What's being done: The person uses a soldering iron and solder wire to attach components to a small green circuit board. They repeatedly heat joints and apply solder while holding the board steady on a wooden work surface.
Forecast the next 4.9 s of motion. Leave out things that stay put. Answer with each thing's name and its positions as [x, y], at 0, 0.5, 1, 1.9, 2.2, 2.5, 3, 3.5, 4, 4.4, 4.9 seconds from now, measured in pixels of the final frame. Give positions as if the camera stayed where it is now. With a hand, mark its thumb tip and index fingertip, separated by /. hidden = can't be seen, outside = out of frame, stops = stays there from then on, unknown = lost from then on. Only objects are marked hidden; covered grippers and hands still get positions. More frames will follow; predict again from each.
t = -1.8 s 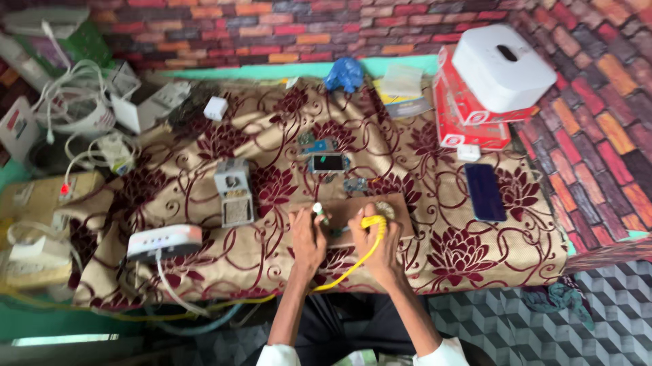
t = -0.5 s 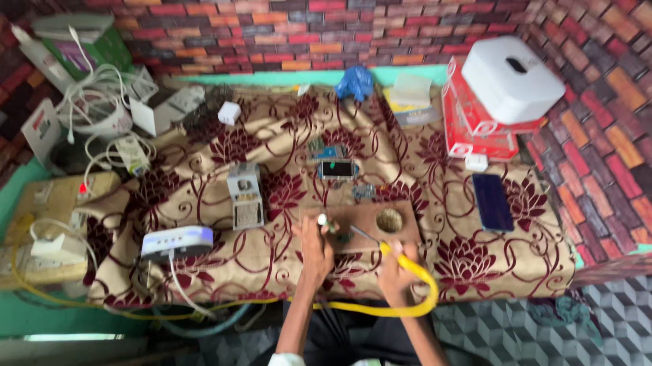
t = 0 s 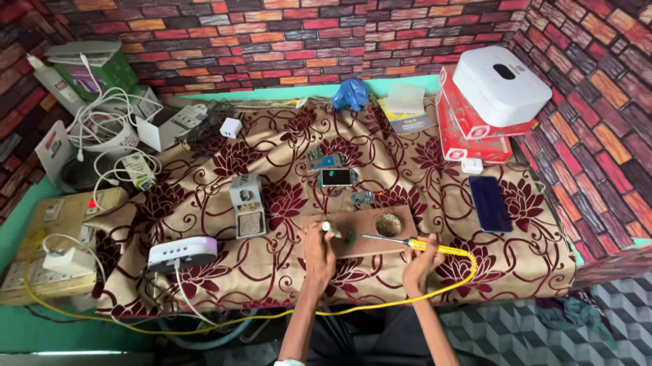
green screwdriver with white cap: [331, 230] [329, 232] [330, 233] [324, 232] [325, 239] [342, 237] [323, 245] [327, 251] [330, 245] [341, 246] [322, 237]
small green circuit board: [350, 237] [350, 237] [350, 237] [350, 237] [350, 237] [350, 237] [350, 237] [350, 237] [355, 243] [358, 240] [365, 216]
left hand: [329, 235]/[327, 227] [323, 233]/[329, 229] [323, 237]/[328, 228] [317, 232]/[322, 228] [318, 238]/[322, 235] [336, 236]/[337, 234] [319, 245]/[318, 241] [325, 252]/[321, 248] [329, 244]/[328, 238] [337, 246]/[336, 240] [318, 238]/[318, 231]

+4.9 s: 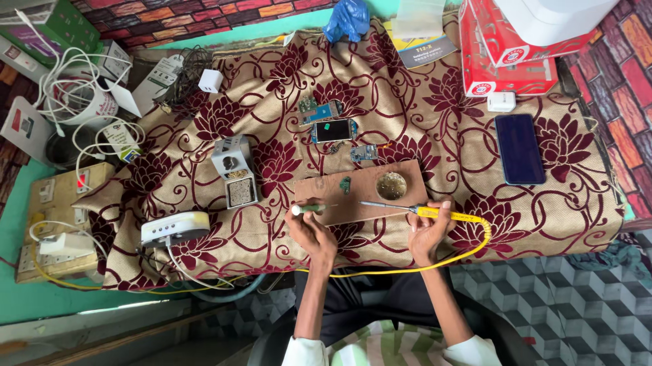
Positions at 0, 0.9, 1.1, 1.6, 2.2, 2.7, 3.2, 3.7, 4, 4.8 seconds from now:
yellow soldering iron: [423, 210] [437, 211] [439, 211] [439, 210] [438, 212] [438, 212] [438, 214] [436, 209] [425, 208] [422, 211]
green screwdriver with white cap: [311, 208] [336, 187] [328, 182] [319, 193] [321, 203] [325, 197] [332, 197] [324, 197] [325, 197] [323, 206]
small green circuit board: [345, 185] [345, 185] [345, 185] [355, 209] [349, 210] [344, 206] [345, 208] [340, 209] [344, 209] [344, 206]
left hand: [306, 211]/[307, 202] [323, 188]/[328, 184] [321, 184]/[325, 181] [311, 192]/[318, 185] [313, 201]/[318, 196] [318, 196]/[324, 193] [321, 193]/[330, 186] [315, 197]/[321, 194] [317, 197]/[322, 194] [322, 204]/[315, 201]
right hand: [449, 203]/[436, 210] [464, 207]/[444, 209] [467, 208]/[447, 210] [465, 206]/[448, 210] [462, 204]/[447, 209] [462, 204]/[447, 210] [465, 204]/[447, 209] [466, 205]/[447, 206] [455, 202]/[435, 205] [450, 206]/[433, 209]

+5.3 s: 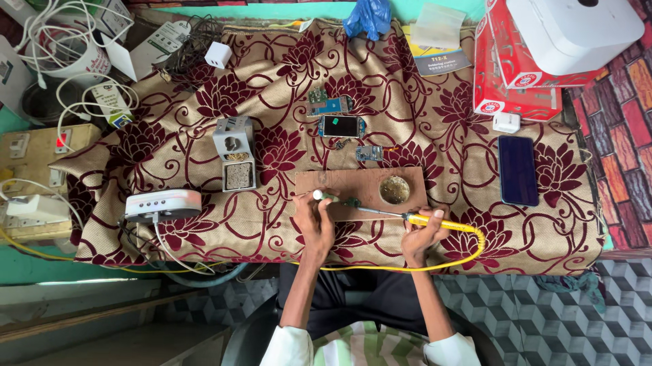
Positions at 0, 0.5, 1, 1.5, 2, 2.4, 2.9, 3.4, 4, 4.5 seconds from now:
yellow soldering iron: [415, 219] [420, 216] [414, 216] [420, 215] [420, 216] [424, 215] [422, 215] [422, 215] [422, 211] [383, 195]
right hand: [442, 211]/[428, 212] [446, 212]/[431, 214] [445, 212]/[426, 215] [447, 213]/[439, 208] [441, 214]/[440, 211] [450, 214]/[444, 213] [446, 213]/[445, 209] [438, 212]/[440, 214] [443, 208]/[435, 208] [388, 178]/[392, 192]

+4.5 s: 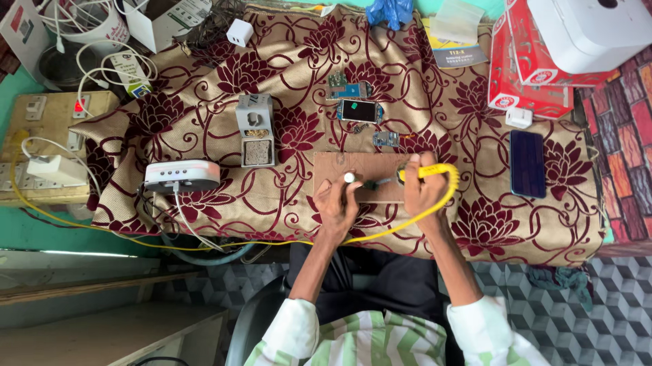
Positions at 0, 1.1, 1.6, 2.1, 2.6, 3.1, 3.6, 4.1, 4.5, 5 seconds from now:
yellow soldering iron: [405, 175] [409, 156] [425, 174] [464, 204] [459, 196] [456, 201] [455, 201] [473, 212] [450, 214] [441, 199]
right hand: [412, 159]/[415, 172] [399, 149]/[418, 142] [438, 160]/[435, 172] [485, 204]/[474, 208] [479, 197]/[469, 201] [471, 202]/[466, 211] [470, 201]/[466, 210] [510, 222]/[478, 223] [483, 211]/[458, 213] [462, 194]/[451, 203]

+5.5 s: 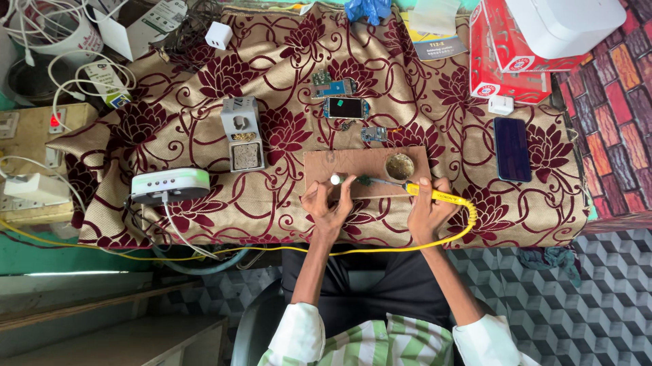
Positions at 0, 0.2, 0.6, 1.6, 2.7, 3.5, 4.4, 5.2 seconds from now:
yellow soldering iron: [413, 188] [410, 184] [397, 171] [393, 180] [438, 202] [437, 189] [429, 191] [428, 192]
green screwdriver with white cap: [341, 179] [342, 179] [361, 188] [351, 179] [345, 161] stops
left hand: [341, 179]/[347, 176] [345, 179]/[343, 181] [359, 190]/[356, 184] [348, 184]/[353, 178] [337, 160]/[342, 159] [329, 167]/[335, 164] [340, 165]/[349, 167] [338, 164]/[346, 162]
right hand: [425, 177]/[426, 195] [419, 170]/[423, 191] [401, 157]/[406, 172] [394, 171]/[397, 176] [474, 200]/[445, 204] [474, 182]/[454, 187] [462, 190]/[439, 195] [461, 187]/[439, 193]

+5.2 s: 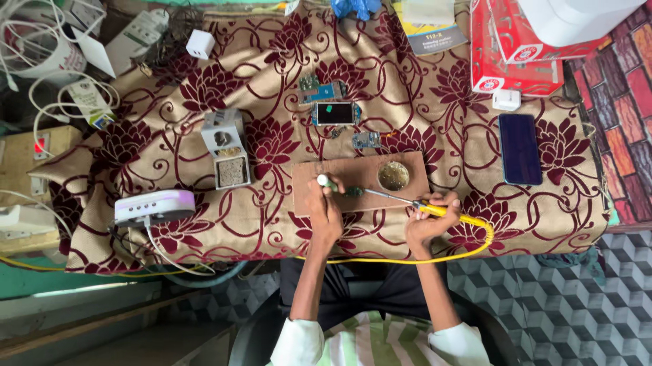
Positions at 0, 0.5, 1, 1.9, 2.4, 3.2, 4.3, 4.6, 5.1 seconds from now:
yellow soldering iron: [426, 207] [427, 210] [420, 206] [419, 206] [420, 206] [418, 209] [418, 199] [413, 197] [409, 201]
green screwdriver with white cap: [331, 185] [324, 188] [332, 186] [321, 175] [312, 185] [320, 181] stops
left hand: [323, 186]/[333, 181] [319, 185]/[330, 183] [328, 188]/[337, 185] [311, 173]/[323, 167] [301, 186]/[314, 179] [315, 187]/[327, 177] [318, 183]/[330, 177] [320, 187]/[330, 181] [320, 186]/[331, 184]
right hand: [461, 202]/[438, 208] [459, 202]/[436, 207] [451, 200]/[433, 209] [446, 201]/[431, 205] [444, 203]/[430, 205] [448, 206]/[431, 210] [455, 203]/[431, 205] [451, 194]/[425, 199] [440, 192]/[424, 203]

